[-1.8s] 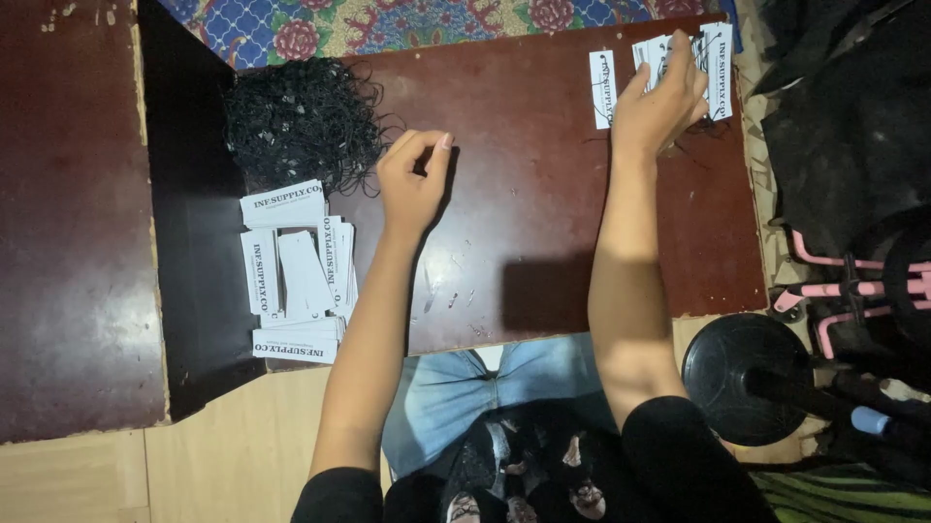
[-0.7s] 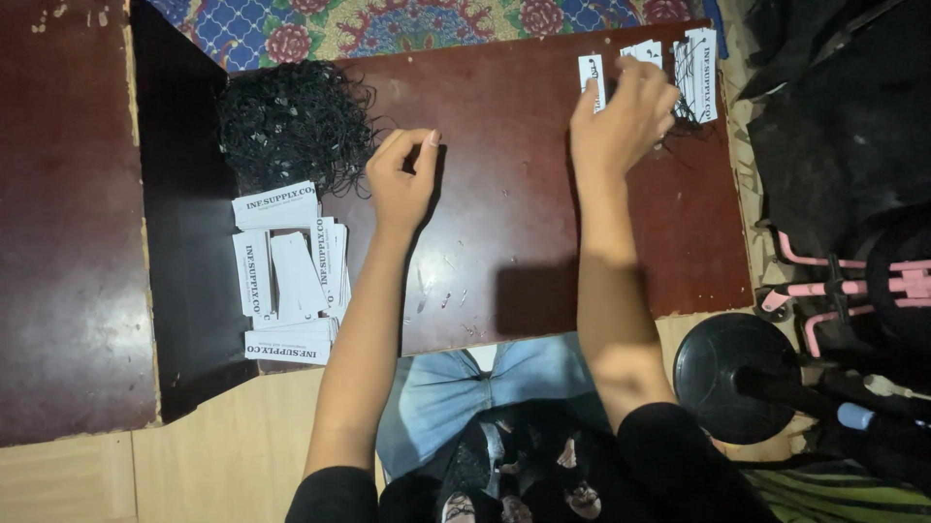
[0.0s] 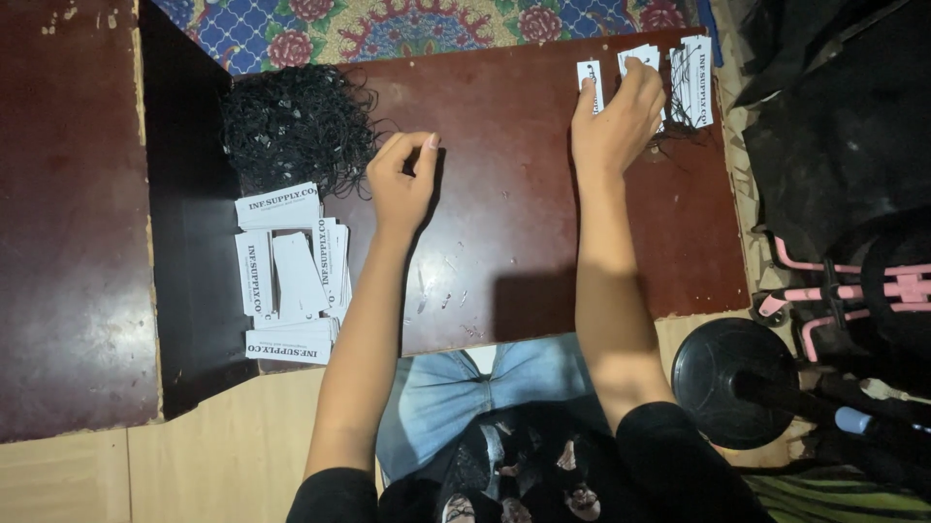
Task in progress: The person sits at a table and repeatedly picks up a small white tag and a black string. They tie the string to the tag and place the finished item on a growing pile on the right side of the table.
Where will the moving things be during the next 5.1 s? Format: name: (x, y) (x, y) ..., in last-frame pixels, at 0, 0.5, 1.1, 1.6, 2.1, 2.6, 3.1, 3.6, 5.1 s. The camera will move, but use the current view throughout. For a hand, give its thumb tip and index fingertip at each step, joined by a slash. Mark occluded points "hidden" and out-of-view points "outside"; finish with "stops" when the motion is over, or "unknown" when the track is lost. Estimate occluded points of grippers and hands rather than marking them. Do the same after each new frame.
black string: hidden hidden hidden (425, 127) (433, 129) (439, 127) (458, 115) (469, 130) (439, 138)
left hand: (432, 138)/(438, 150) (350, 131)/(356, 114) (349, 129)/(353, 120) (355, 129)/(358, 121) (360, 131)/(362, 121) (360, 146)/(361, 126) (368, 137)/(367, 122) (399, 142)/(390, 120) (432, 138)/(432, 113)
right hand: (591, 81)/(627, 60) (467, 126)/(465, 112) (404, 186)/(388, 156) (478, 128)/(474, 119) (500, 121)/(504, 122) (498, 121)/(504, 126) (530, 89)/(525, 79) (526, 88)/(528, 77) (451, 138)/(435, 139)

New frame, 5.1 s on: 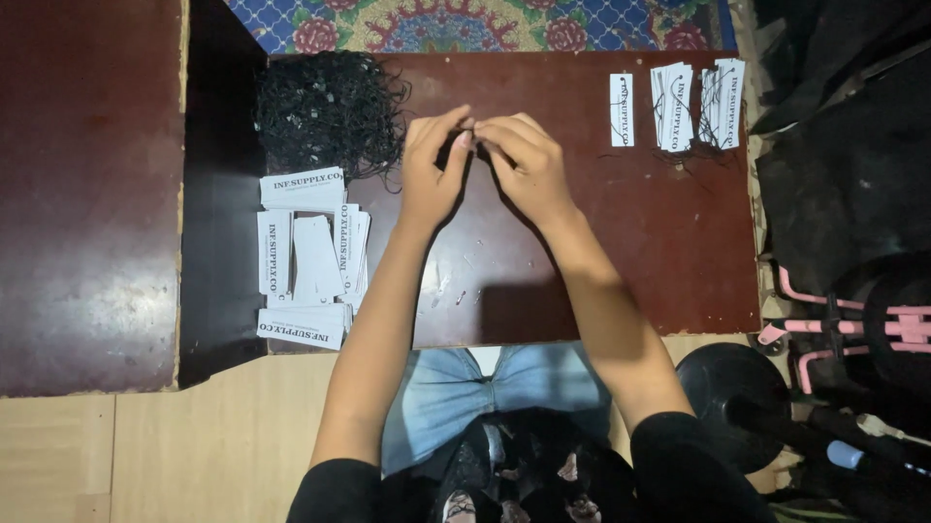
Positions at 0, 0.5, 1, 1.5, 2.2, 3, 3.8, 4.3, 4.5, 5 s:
white printed tag: (301, 189) (301, 189) (301, 189) (301, 189) (297, 196) (309, 181) (506, 99) (492, 129) stops
black string: (474, 134) (484, 142) (460, 139) (484, 153) (483, 156) (482, 155) (469, 152) (465, 146) (464, 147) (457, 143)
left hand: (467, 133)/(470, 108) (479, 146)/(488, 147) (460, 135)/(464, 133) (470, 137)/(462, 146) (466, 135)/(460, 144) (465, 130)/(459, 141) (454, 126)/(455, 127) stops
right hand: (486, 135)/(471, 133) (483, 139)/(487, 130) (453, 145)/(460, 136) (317, 200)/(300, 175) (318, 208)/(297, 176) (318, 205)/(319, 191) (504, 107)/(497, 108) (487, 130)/(488, 125) (486, 131)/(484, 124) (478, 136)/(474, 116)

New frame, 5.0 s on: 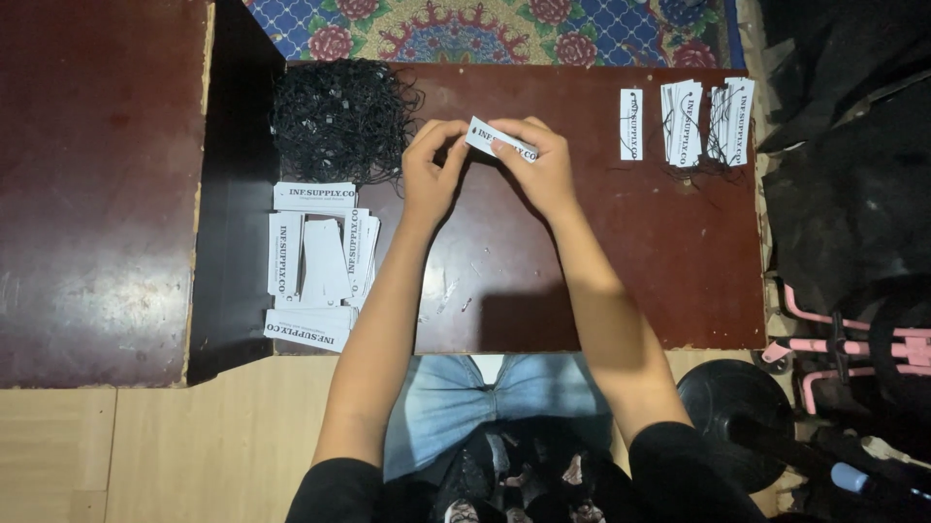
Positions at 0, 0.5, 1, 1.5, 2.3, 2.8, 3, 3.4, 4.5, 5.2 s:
white printed tag: (502, 142) (496, 147) (488, 143) (473, 135) (455, 126) (480, 133) (488, 125) (624, 87) (641, 113) (637, 116)
black string: (473, 150) (477, 148) (482, 146) (467, 129) (459, 131) (467, 143) (479, 140) (569, 132) (639, 111) (628, 114)
left hand: (465, 136)/(474, 130) (473, 139)/(480, 134) (476, 142)/(486, 136) (435, 122)/(446, 123) (411, 120)/(421, 118) (450, 127)/(457, 126) (458, 130)/(464, 123) (508, 169)/(507, 173) (510, 171)/(507, 170) (479, 144)/(482, 135)
right hand: (493, 144)/(490, 125) (489, 147)/(493, 125) (486, 142)/(485, 141) (527, 122)/(524, 129) (527, 146)/(528, 141) (475, 152)/(490, 151) (481, 145)/(495, 146) (587, 107)/(596, 102) (625, 137)/(641, 137) (622, 135)/(638, 134)

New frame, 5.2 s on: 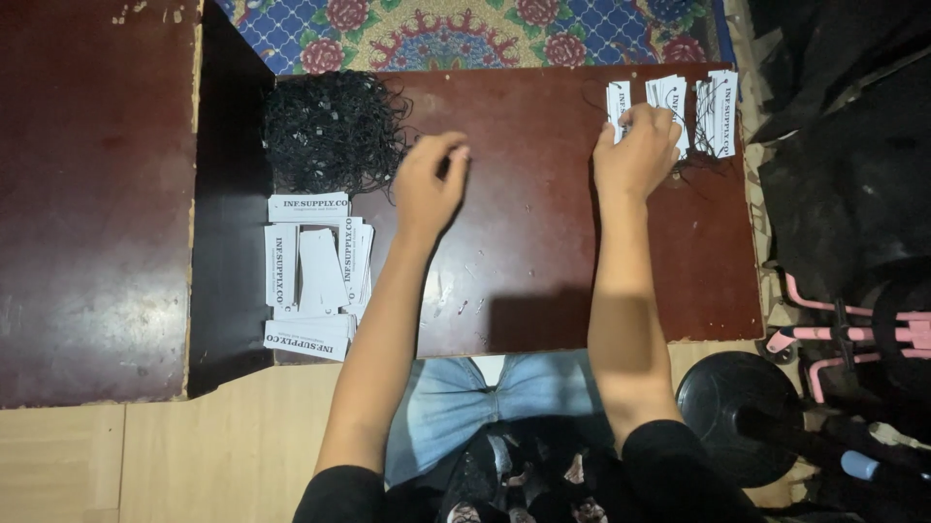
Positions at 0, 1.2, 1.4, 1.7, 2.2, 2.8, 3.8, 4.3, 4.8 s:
black string: hidden hidden hidden hidden (455, 139) (510, 152) (453, 154) (453, 177) (430, 184)
left hand: (466, 148)/(468, 139) (457, 143)/(457, 142) (455, 142)/(456, 138) (440, 138)/(439, 129) (457, 144)/(455, 121) (468, 156)/(469, 167) (419, 127)/(421, 113) (415, 130)/(407, 115) (430, 129)/(432, 111)
right hand: (608, 131)/(624, 129) (481, 144)/(482, 135) (447, 164)/(448, 156) (412, 170)/(401, 161) (461, 142)/(456, 134) (576, 99)/(569, 95) (484, 172)/(490, 175) (492, 204)/(498, 207) (426, 215)/(431, 214)

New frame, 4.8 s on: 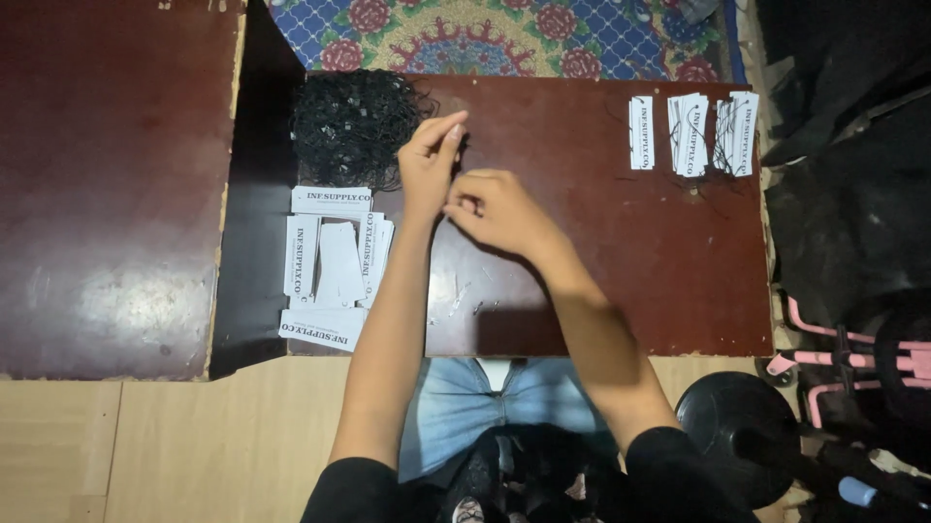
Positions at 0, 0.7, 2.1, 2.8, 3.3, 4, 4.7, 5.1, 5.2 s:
white printed tag: (332, 200) (332, 200) (404, 165) (511, 136) (510, 143) (498, 143) stops
black string: (457, 182) hidden hidden (466, 225) stops
left hand: (459, 128)/(463, 111) (486, 142)/(493, 134) (443, 152)/(450, 144) (484, 136)/(490, 137) (484, 139)/(493, 137) (484, 141)/(489, 140) (476, 144)/(490, 138) stops
right hand: (451, 211)/(456, 211) (356, 208)/(353, 195) (429, 157)/(414, 154) (524, 114)/(526, 152) (505, 122)/(523, 153) (493, 134)/(496, 127) stops

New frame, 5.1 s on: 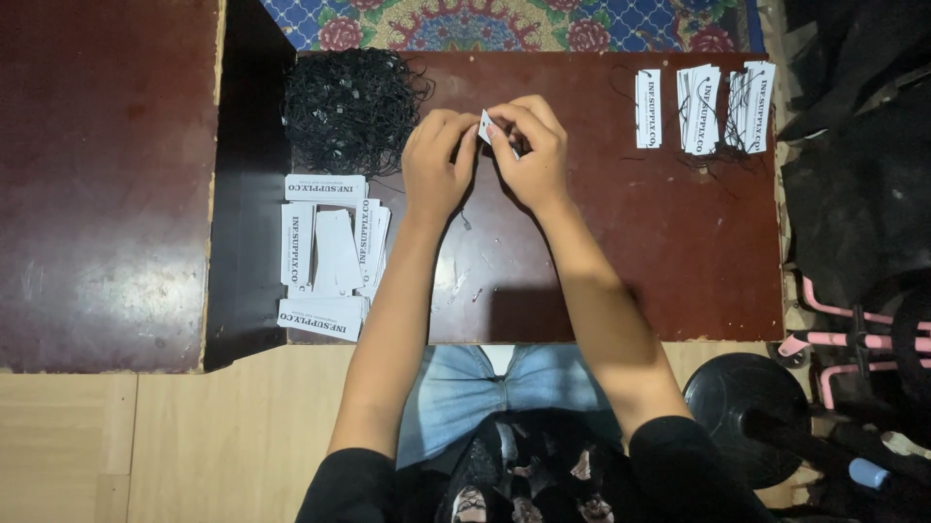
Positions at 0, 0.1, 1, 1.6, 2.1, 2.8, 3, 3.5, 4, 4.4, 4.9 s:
white printed tag: (490, 131) (491, 130) (489, 123) (463, 119) (444, 108) (473, 119) (501, 102) (673, 53) (692, 89) (656, 95) (648, 108)
black string: (464, 215) (465, 214) (466, 213) (503, 135) (488, 120) (465, 132) (478, 129) (589, 115) (684, 102) (655, 92) (647, 105)
left hand: (474, 123)/(481, 121) (473, 122)/(481, 118) (479, 124)/(488, 119) (418, 110)/(432, 113) (397, 109)/(408, 104) (447, 116)/(452, 101) (437, 115)/(443, 95) (438, 115)/(450, 106) (444, 118)/(457, 120) (446, 113)/(457, 114) (446, 131)/(444, 107)
right hand: (490, 122)/(487, 112) (490, 124)/(487, 111) (492, 124)/(493, 126) (593, 115)/(587, 118) (548, 126)/(547, 129) (469, 139)/(483, 135) (488, 123)/(504, 118) (642, 79)/(654, 75) (678, 112)/(685, 104) (643, 119)/(655, 113) (537, 120)/(543, 122)

